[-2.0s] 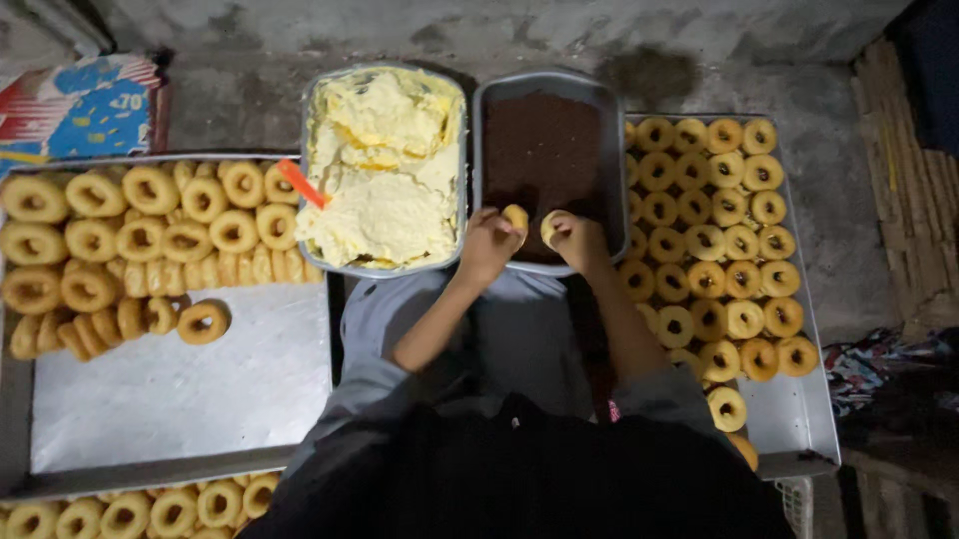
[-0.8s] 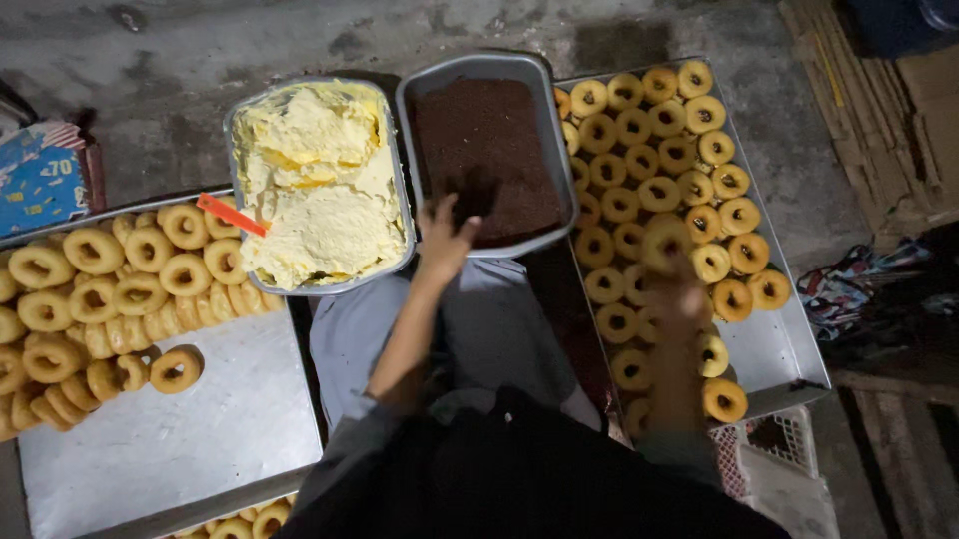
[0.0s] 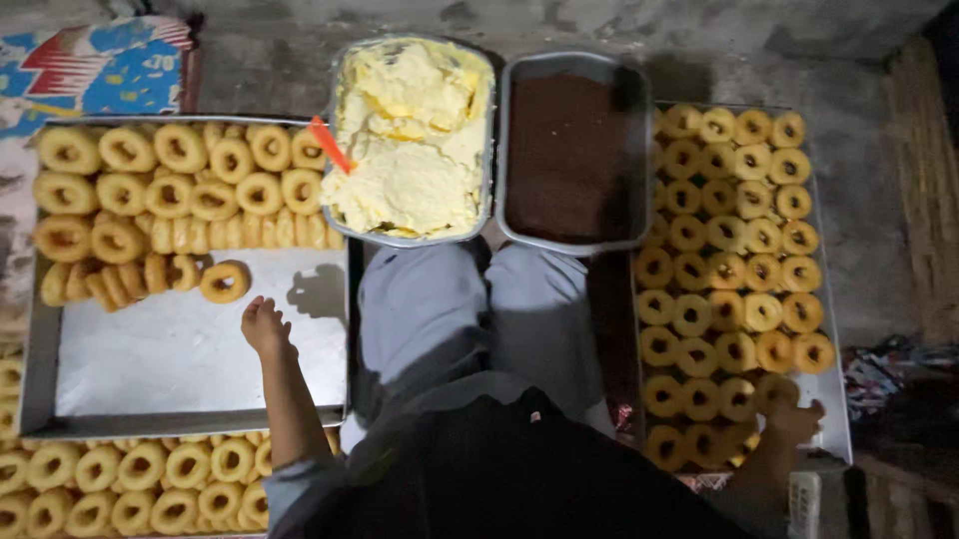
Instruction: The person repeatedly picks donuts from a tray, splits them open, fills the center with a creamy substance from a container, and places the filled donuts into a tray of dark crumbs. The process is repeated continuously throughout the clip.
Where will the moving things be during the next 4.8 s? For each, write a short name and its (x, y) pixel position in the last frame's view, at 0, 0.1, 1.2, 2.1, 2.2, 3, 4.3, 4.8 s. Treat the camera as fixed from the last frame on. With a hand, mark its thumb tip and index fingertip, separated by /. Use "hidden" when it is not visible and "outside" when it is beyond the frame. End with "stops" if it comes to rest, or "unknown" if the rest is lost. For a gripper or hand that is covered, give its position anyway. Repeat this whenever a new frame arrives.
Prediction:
golden ring donut: (225, 281) (225, 281) (322, 296) (394, 284) (382, 283) (377, 259) (393, 258) (523, 222)
pale yellow ring donut: (183, 273) (183, 273) hidden (418, 278) (408, 261) (425, 206) (433, 211) (573, 225)
left hand: (269, 297)/(262, 294) (257, 293)/(249, 294) (327, 297)/(324, 286) (367, 277)/(390, 267) (354, 277)/(380, 263) (349, 262)/(369, 244) (368, 267)/(384, 249) (519, 227)/(516, 221)
right hand: (782, 384)/(802, 381) (782, 373)/(806, 370) (572, 279)/(581, 262) (401, 304)/(402, 284) (394, 279)/(390, 262) (404, 228)/(398, 214) (422, 226)/(414, 217) (568, 223)/(571, 213)

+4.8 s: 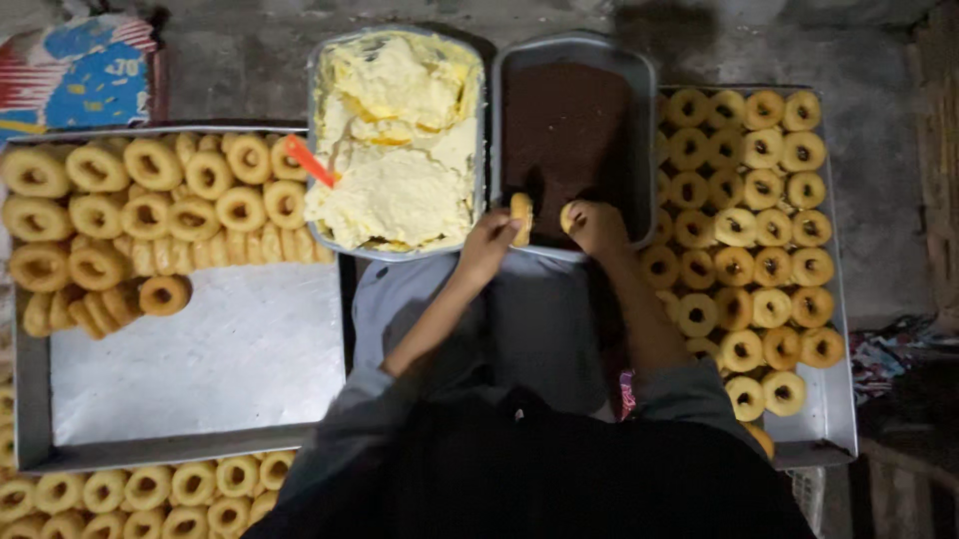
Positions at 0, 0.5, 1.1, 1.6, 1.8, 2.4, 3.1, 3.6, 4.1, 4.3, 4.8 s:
golden ring donut: (520, 219) (537, 186) (580, 194) (848, 424) hidden hidden hidden hidden hidden hidden hidden
pale yellow ring donut: (572, 219) (591, 195) (602, 192) (858, 418) (827, 429) (792, 431) (780, 439) stops
golden ring donut: hidden hidden hidden hidden hidden hidden hidden hidden hidden (220, 318) (289, 322)
golden ring donut: (165, 295) (165, 295) (165, 295) (165, 295) (165, 295) (165, 295) (165, 295) (165, 295) (318, 314) (302, 321) (302, 321)
left hand: (516, 226)/(512, 218) (523, 185)/(534, 184) (554, 193)/(556, 188) (568, 208)/(567, 196) (532, 213)/(531, 200) (326, 274)/(326, 265) (145, 316)/(93, 337) (124, 293)/(46, 299) (271, 314)/(244, 309) (242, 327)/(228, 325) (263, 324)/(282, 309)
right hand: (567, 217)/(569, 207) (603, 206)/(596, 198) (614, 200)/(614, 189) (864, 410)/(876, 417) (829, 418)/(843, 411) (784, 421)/(790, 407) (775, 350)/(791, 348) (710, 302)/(718, 292) (641, 289)/(643, 278) (597, 270)/(595, 261) (392, 317)/(383, 289)

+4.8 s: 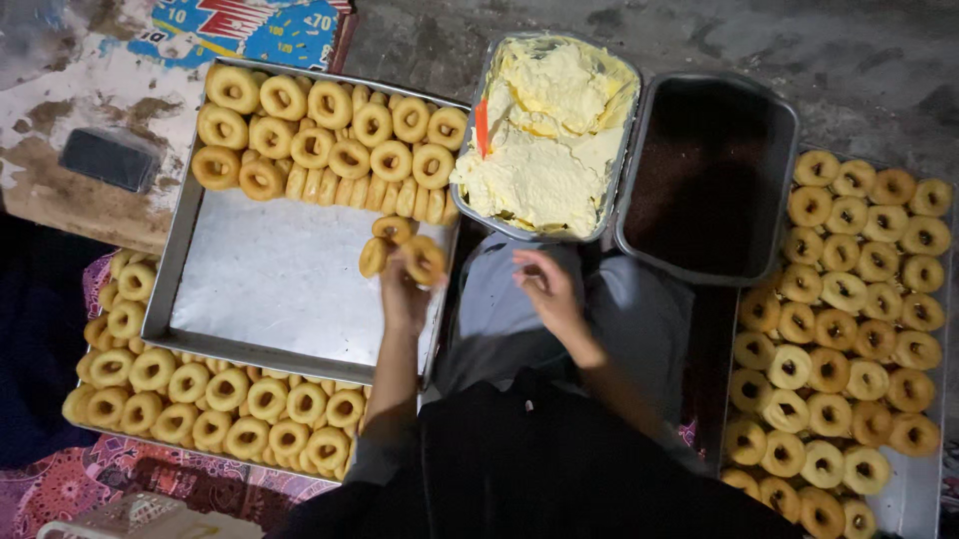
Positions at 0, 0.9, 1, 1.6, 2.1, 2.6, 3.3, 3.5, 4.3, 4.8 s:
golden ring donut: (424, 260) (536, 263) (539, 259) (533, 253) (521, 186) (518, 193) (515, 201) (521, 224) (605, 222) (714, 230)
golden ring donut: hidden hidden (427, 267) (473, 271) (472, 257) (476, 246) (485, 237) (492, 235) (568, 236) (658, 230)
left hand: (405, 255)/(420, 248) (385, 251)/(384, 252) (405, 258)/(416, 254) (450, 256)/(472, 251) (443, 247)/(469, 239) (452, 236)/(475, 225) (462, 233)/(482, 219) (469, 235)/(489, 221) (551, 233)/(569, 220) (655, 232)/(661, 216)
right hand: (519, 280)/(518, 254) (567, 262)/(555, 249) (568, 259)/(555, 241) (537, 264)/(537, 249) (511, 215)/(512, 202) (509, 221)/(508, 206) (513, 228)/(511, 214) (517, 250)/(512, 232) (606, 245)/(609, 228) (727, 233)/(722, 228)

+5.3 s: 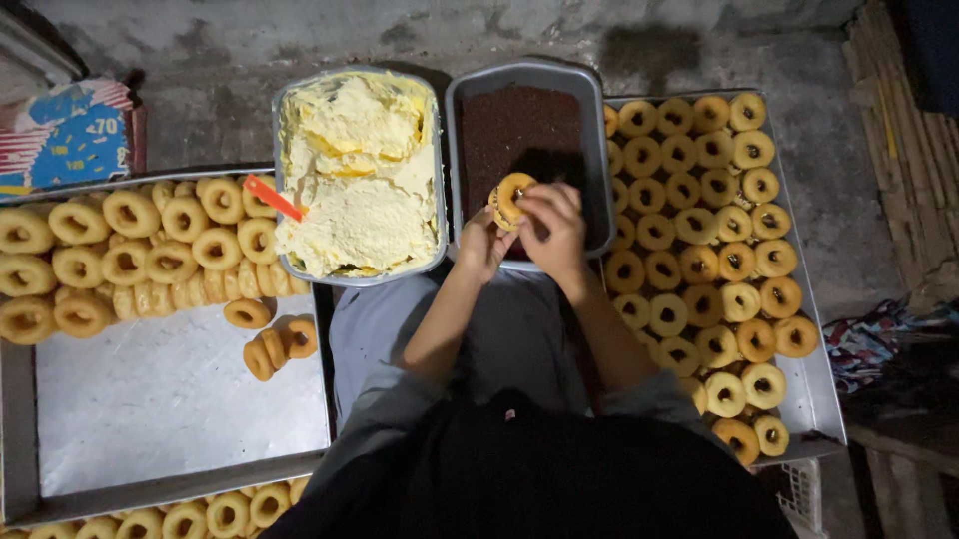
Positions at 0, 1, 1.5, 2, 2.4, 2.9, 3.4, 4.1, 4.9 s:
golden ring donut: (517, 198) (817, 391) (815, 376) stops
golden ring donut: (258, 359) (258, 359) (258, 359) (258, 348) (411, 355) (376, 329) (346, 301) (345, 288) (368, 249)
golden ring donut: (273, 350) (273, 350) (273, 350) (275, 347) (405, 382) (377, 344) (359, 311) (356, 301) (345, 304)
left hand: (490, 207)/(507, 198) (378, 270)/(382, 257) (233, 375)/(233, 370) (270, 348)/(240, 350) (370, 363)/(387, 350) (349, 327)/(373, 315) (332, 307)/(354, 290) (339, 304)/(352, 283) (330, 317)/(339, 294)
right hand: (527, 212)/(531, 194) (823, 378)/(822, 365) (788, 363)/(777, 358) (674, 299)/(681, 295) (416, 336)/(410, 316) (386, 351)/(365, 327) (370, 310)/(355, 293) (353, 303)/(344, 285) (366, 264)/(363, 246)

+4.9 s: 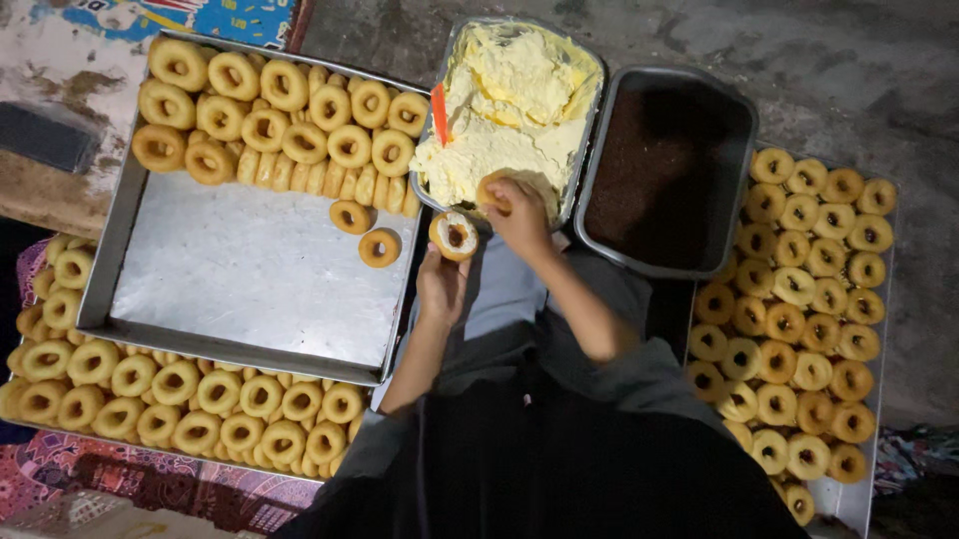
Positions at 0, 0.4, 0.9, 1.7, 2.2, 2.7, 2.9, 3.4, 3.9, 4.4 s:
golden ring donut: (496, 192) (477, 230) (531, 235) (676, 217) (657, 201) (746, 279) (852, 415) (839, 488) (836, 490) (831, 492)
golden ring donut: (453, 235) (460, 229) (508, 235) (624, 232) (640, 210) hidden hidden hidden hidden hidden
golden ring donut: (379, 247) (379, 247) (379, 247) (379, 247) (379, 247) (379, 247) (379, 247) (379, 247) (379, 232) (379, 220)
left hand: (434, 242)/(446, 225) (449, 241)/(465, 231) (492, 241)/(511, 231) (624, 230)/(620, 222) (621, 204)/(637, 205) (675, 215)/(677, 207) (628, 212)/(634, 201) (513, 211)/(521, 201) (376, 224)/(368, 228) (388, 219)/(363, 208)
right hand: (486, 205)/(491, 187) (488, 238)/(481, 210) (541, 259)/(538, 234) (680, 223)/(686, 212) (675, 217)/(681, 195) (757, 296)/(755, 282) (856, 420)/(854, 410) (865, 483)/(861, 480) (872, 489)/(887, 498) (824, 380)/(848, 380)

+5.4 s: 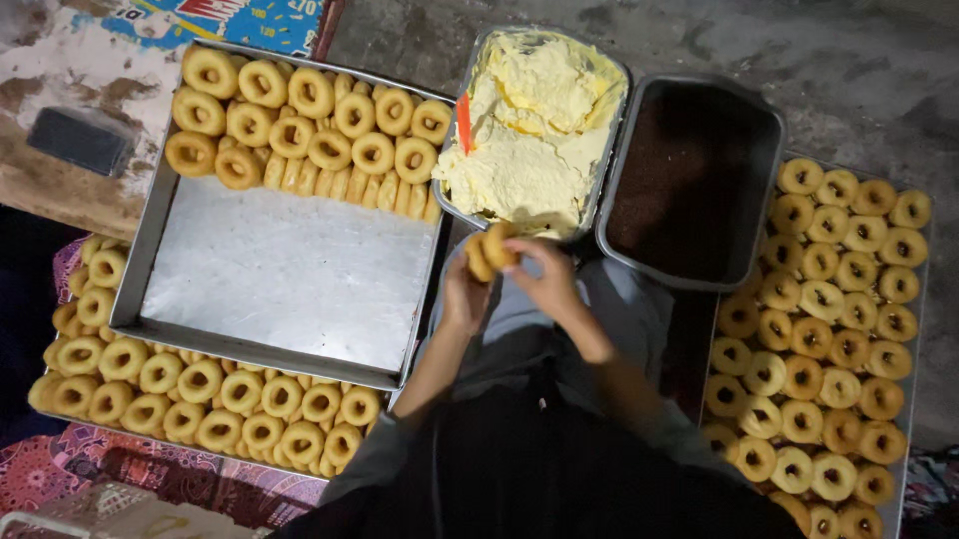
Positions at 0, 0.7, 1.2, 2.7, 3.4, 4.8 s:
golden ring donut: (481, 256) (475, 218) (491, 222) (636, 203) (714, 197) hidden
golden ring donut: (502, 246) (489, 202) (504, 202) (698, 216) (763, 210) (927, 224)
left hand: (461, 252)/(482, 241) (455, 219)/(475, 206) (465, 222)/(485, 208) (599, 205)/(603, 209) (649, 201)/(666, 200) (566, 266)/(551, 230)
right hand: (509, 268)/(512, 246) (505, 224)/(502, 205) (504, 230)/(502, 210) (666, 234)/(671, 216) (722, 237)/(731, 221) (849, 227)/(858, 229)

